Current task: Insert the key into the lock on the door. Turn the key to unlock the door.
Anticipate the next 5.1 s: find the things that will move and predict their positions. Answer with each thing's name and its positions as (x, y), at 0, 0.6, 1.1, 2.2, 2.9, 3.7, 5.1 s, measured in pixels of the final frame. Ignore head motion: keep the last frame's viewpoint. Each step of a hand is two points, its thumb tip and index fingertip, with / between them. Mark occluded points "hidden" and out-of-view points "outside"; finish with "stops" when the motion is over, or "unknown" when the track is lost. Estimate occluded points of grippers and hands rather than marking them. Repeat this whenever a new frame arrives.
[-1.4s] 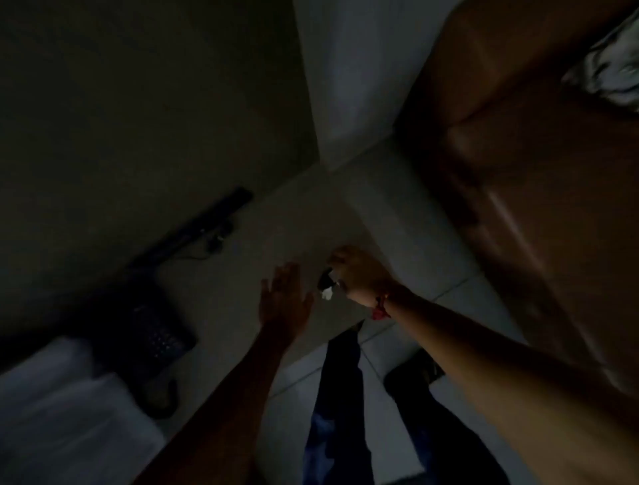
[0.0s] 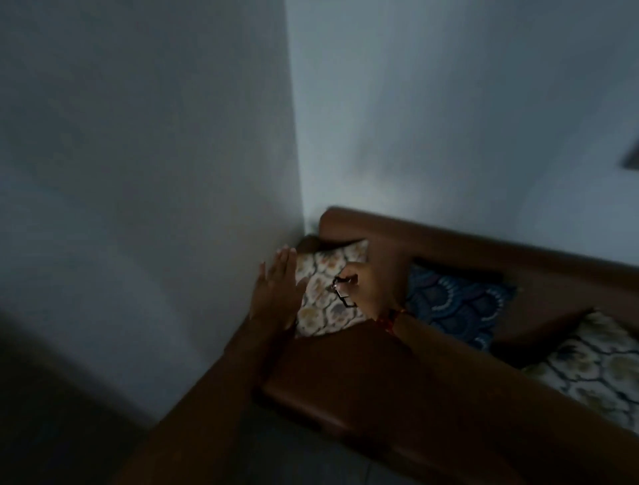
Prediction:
keys on a black clip keychain: (343, 291) outside outside outside outside outside outside
left hand: (304, 279)/(291, 253) (638, 84)/(618, 38) outside outside outside outside outside
right hand: (341, 284)/(342, 283) outside outside outside outside outside outside

